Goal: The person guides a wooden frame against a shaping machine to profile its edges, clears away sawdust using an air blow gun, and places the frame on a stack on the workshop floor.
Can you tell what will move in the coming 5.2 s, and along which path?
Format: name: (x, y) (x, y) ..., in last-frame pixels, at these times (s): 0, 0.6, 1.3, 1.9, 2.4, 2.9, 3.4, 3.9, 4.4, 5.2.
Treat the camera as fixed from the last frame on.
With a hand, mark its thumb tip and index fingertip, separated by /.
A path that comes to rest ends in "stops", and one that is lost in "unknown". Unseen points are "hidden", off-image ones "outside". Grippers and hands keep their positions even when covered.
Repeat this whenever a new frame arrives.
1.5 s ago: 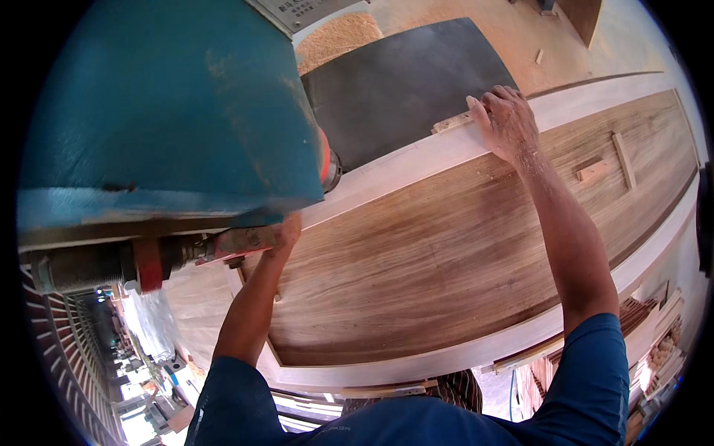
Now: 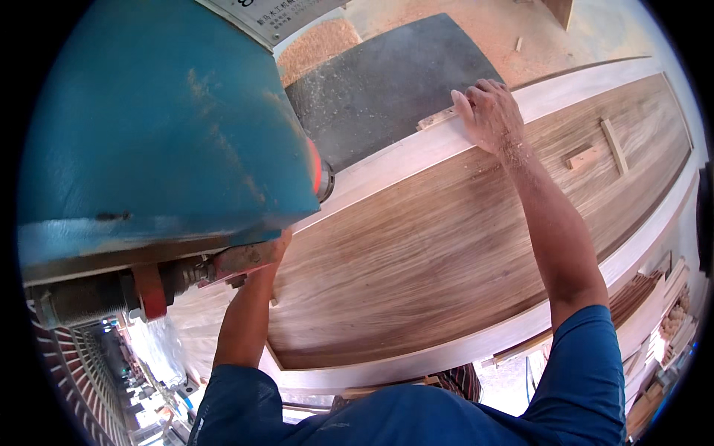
light wooden frame: (385, 167) (372, 112) (370, 85) (388, 108) (384, 137) (376, 151) (376, 174) (319, 215) (388, 164) (392, 164)
large wooden jig board: (407, 256) (359, 199) (353, 169) (371, 198) (385, 228) (385, 254) (387, 265) (389, 275) (397, 257) (404, 266)
left hand: (280, 210)/(275, 204) (289, 123)/(287, 118) (289, 85)/(289, 92) (283, 118)/(283, 123) (270, 151)/(273, 162) (261, 178)/(265, 190) (268, 199)/(272, 210) (270, 209)/(271, 215) (293, 221)/(274, 201) (298, 237)/(272, 208)
right hand: (460, 94)/(471, 105) (456, 58)/(468, 74) (463, 41)/(475, 58) (456, 57)/(468, 71) (448, 72)/(456, 83) (438, 83)/(446, 91) (441, 100)/(442, 100) (431, 110)/(433, 97) (443, 101)/(449, 105) (455, 94)/(461, 96)

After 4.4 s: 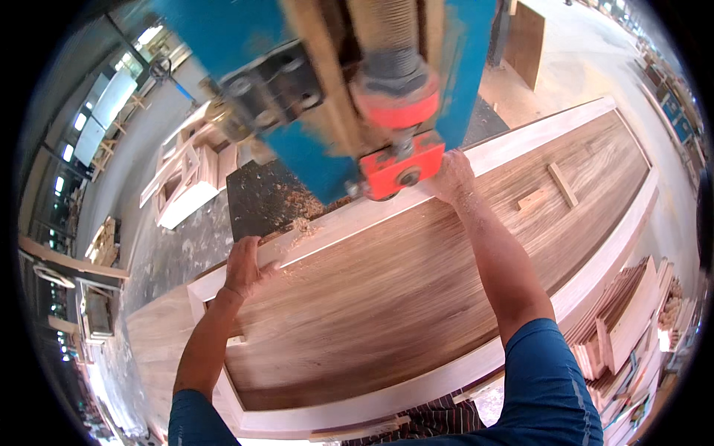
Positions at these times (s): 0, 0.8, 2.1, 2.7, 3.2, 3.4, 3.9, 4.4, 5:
large wooden jig board: (379, 295) (388, 302) (410, 298) (413, 300) (409, 299) stops
left hand: (277, 260)/(259, 238) (278, 276)/(256, 246) (290, 283)/(263, 252) (296, 283)/(264, 252) (295, 284)/(268, 254) (294, 283)/(267, 254) (298, 280)/(268, 252) (302, 276)/(272, 252) (298, 274)/(272, 247)
right hand: (425, 159)/(429, 163) (438, 153)/(440, 155) (441, 142)/(444, 146) (440, 137)/(445, 142) (442, 133)/(446, 138) (441, 134)/(446, 138) (442, 132)/(446, 135) (447, 132)/(450, 133) (449, 135)/(452, 134)

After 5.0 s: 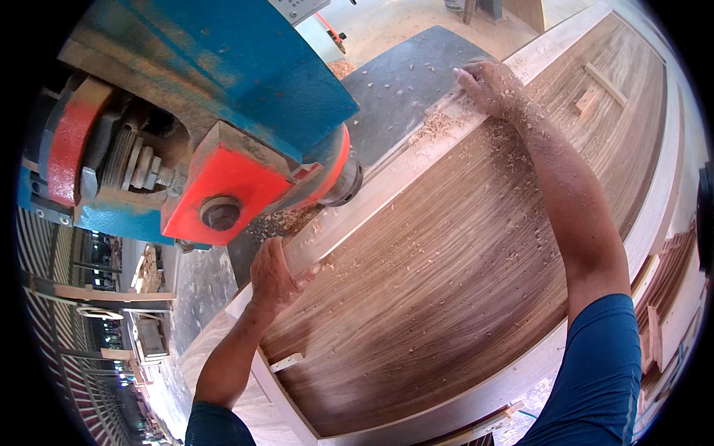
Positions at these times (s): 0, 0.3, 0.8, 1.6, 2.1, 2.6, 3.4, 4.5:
light wooden frame: (390, 182) (395, 177) (402, 166) (407, 165) (409, 171) (403, 169) (419, 169) (415, 206)
large wooden jig board: (446, 279) (445, 274) (433, 261) (427, 266) (423, 274) (411, 274) (435, 272) (435, 300)
left hand: (317, 269)/(283, 243) (316, 264)/(281, 235) (313, 252)/(280, 221) (309, 243)/(278, 208) (313, 246)/(282, 209) (312, 240)/(281, 199) (305, 255)/(273, 221) (329, 292)/(291, 263)
right hand: (460, 72)/(465, 73) (464, 73)/(470, 77) (473, 72)/(475, 72) (484, 82)/(488, 87) (488, 84)/(493, 92) (486, 82)/(493, 90) (480, 89)/(486, 95) (492, 117)/(490, 104)

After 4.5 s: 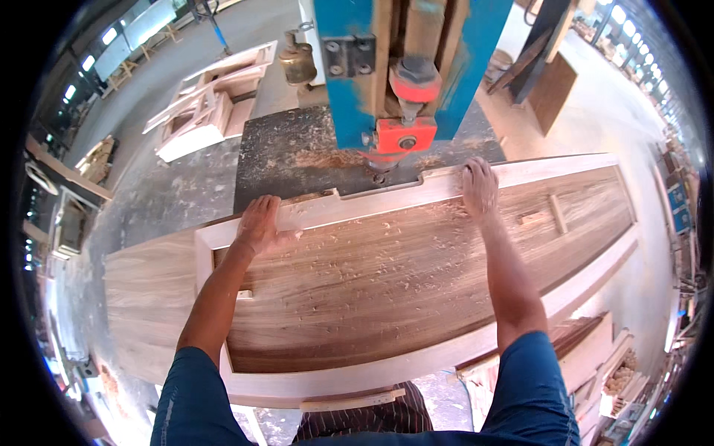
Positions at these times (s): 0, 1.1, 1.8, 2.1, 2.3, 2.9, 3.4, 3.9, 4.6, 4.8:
light wooden frame: (390, 200) (394, 193) (404, 204) (402, 240) (381, 268) hidden hidden outside outside outside
large wooden jig board: (374, 273) (360, 280) stops
left hand: (294, 236)/(275, 200) (232, 235)/(221, 214) (207, 295)/(197, 294) (185, 343)/(184, 342) (191, 377)/(180, 363) outside outside outside outside outside
right hand: (466, 170)/(469, 162) (515, 300)/(549, 297) (553, 290)/(582, 296) (588, 304)/(579, 295) (596, 302)/(589, 291) (426, 439)/(420, 413) unknown

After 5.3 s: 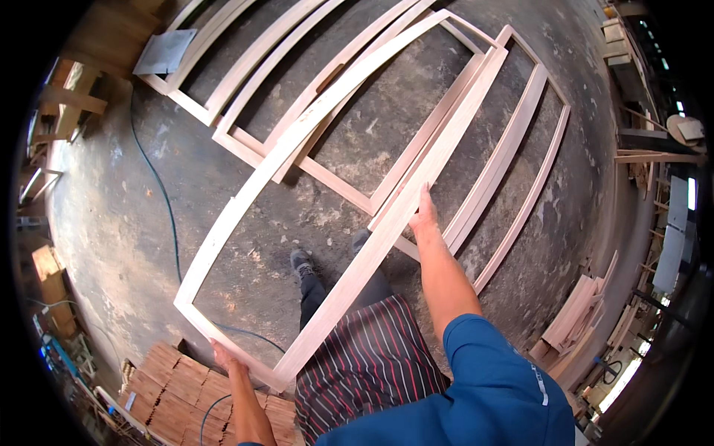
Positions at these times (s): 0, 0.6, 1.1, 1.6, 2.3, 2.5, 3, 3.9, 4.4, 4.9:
light wooden frame: (307, 123) (298, 148) (320, 142) (320, 132) (381, 63) (381, 63) (381, 63) (381, 63) (381, 63) hidden
light wooden frame: (440, 146) (440, 146) (440, 146) (440, 146) (425, 152) (443, 146) (591, 119) outside hidden outside
left hand: (209, 339)/(221, 337) (262, 284)/(271, 286) (300, 237)/(309, 243) (304, 211)/(313, 218) (275, 287)/(279, 293) (265, 295)/(269, 300) (284, 245)/(283, 247) (514, 337)/(496, 335) unknown
right hand: (428, 182)/(411, 182) (402, 182)/(400, 182) (410, 170)/(412, 167) (409, 158)/(412, 155) (391, 203)/(396, 208) (395, 205)/(403, 215) (529, 183)/(527, 193) outside outside outside

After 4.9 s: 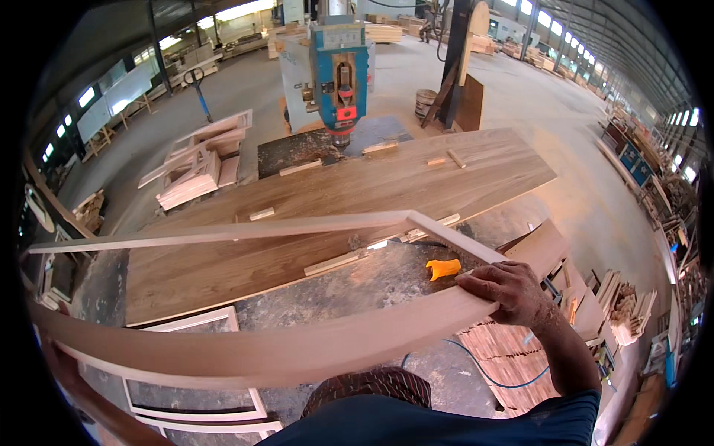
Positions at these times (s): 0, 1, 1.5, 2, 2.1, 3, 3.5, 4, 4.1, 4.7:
light wooden frame: (223, 359) (387, 197) (387, 191) (372, 206) (373, 205) (357, 203) (381, 188) (378, 219) (379, 218) (449, 190)
left hand: (58, 318)/(63, 303) (207, 272)/(206, 260) (259, 264)/(258, 257) (270, 273)/(280, 279) (271, 274)/(281, 281) (304, 175)/(292, 172) (305, 195)/(295, 173) (307, 216)/(296, 198) (330, 238)/(319, 225) (356, 267)/(340, 249)
right hand: (480, 303)/(463, 279) (481, 196)/(468, 184) (471, 201)/(463, 186) (466, 199)/(466, 181) (466, 189)/(469, 174) (467, 188)/(466, 174) (467, 190)/(468, 176) (465, 190)/(467, 174) (464, 190)/(466, 174) (490, 187)/(495, 182)

